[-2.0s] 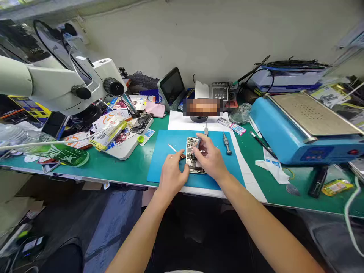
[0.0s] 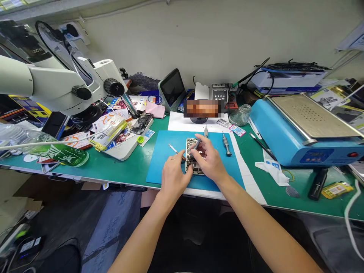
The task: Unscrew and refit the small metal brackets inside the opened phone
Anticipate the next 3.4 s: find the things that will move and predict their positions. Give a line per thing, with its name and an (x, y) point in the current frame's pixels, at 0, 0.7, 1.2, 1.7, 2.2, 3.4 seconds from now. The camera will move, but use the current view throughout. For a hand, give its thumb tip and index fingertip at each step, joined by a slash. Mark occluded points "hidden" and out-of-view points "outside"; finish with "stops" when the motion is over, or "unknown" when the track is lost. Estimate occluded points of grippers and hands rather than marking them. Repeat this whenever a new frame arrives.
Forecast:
white cigarette: (173, 149) (170, 149) (159, 144) (159, 140) (157, 141) (135, 166)
small metal bracket piece: (187, 161) (181, 161) (173, 154) (172, 150) stops
left hand: (188, 164)/(186, 151) (182, 161)/(183, 150) (172, 153)/(171, 144) (170, 149)/(169, 141) (168, 150)/(167, 141) (150, 175)/(152, 164)

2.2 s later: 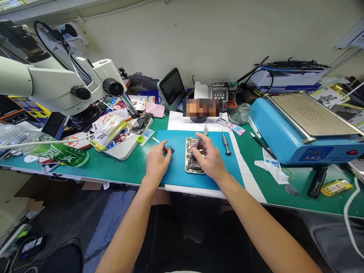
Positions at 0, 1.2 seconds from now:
white cigarette: (156, 140) (135, 166)
left hand: (168, 149)/(166, 141) (150, 174)/(152, 163)

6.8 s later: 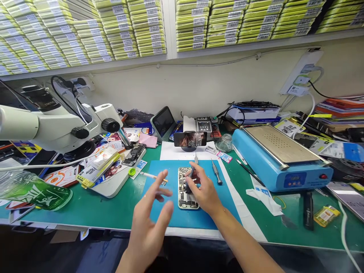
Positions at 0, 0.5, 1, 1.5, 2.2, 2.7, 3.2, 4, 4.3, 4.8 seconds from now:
dark precision screwdriver: (190, 174) (192, 173) (192, 174) (186, 179) (197, 171) (198, 163) (198, 165) (191, 166) stops
right hand: (188, 176)/(188, 162) (190, 173)/(192, 159) (189, 174)/(192, 159) (189, 174)/(185, 171) (207, 169)/(199, 174) (207, 163)/(201, 168) (204, 163)/(199, 166) (197, 169)/(193, 168) (197, 170)/(194, 169) (197, 170)/(196, 171)

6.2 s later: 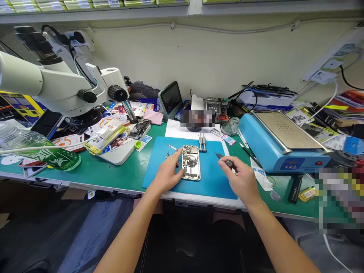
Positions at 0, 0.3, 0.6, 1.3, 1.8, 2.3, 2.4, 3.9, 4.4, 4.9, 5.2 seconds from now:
dark precision screwdriver: (227, 162) (227, 167) (225, 165) (223, 169) (230, 165) (225, 164) (220, 165) (221, 162) stops
white cigarette: (173, 148) (173, 148) (172, 148) (172, 148) (172, 148) (172, 148) (172, 148) hidden hidden (117, 206) (169, 151)
right hand: (220, 160)/(219, 162) (216, 162)/(216, 166) (216, 162)/(216, 164) (213, 165)/(210, 158) (222, 161)/(217, 158) (215, 161)/(215, 154) (222, 161)/(214, 155) (219, 161)/(209, 160) (214, 161)/(207, 160) (210, 161)/(205, 160) (217, 161)/(211, 156)

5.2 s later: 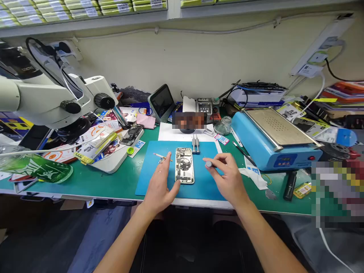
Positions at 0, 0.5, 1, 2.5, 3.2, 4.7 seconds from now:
dark precision screwdriver: (209, 165) (205, 142) (201, 142) stops
dark precision screwdriver: (194, 144) (194, 144) (194, 144) (202, 163) (197, 166) (196, 169)
right hand: (208, 163)/(202, 158) (210, 145)/(199, 144) (201, 148)/(195, 147) (202, 161)/(199, 154) (196, 172)/(195, 157) (194, 173)/(193, 160)

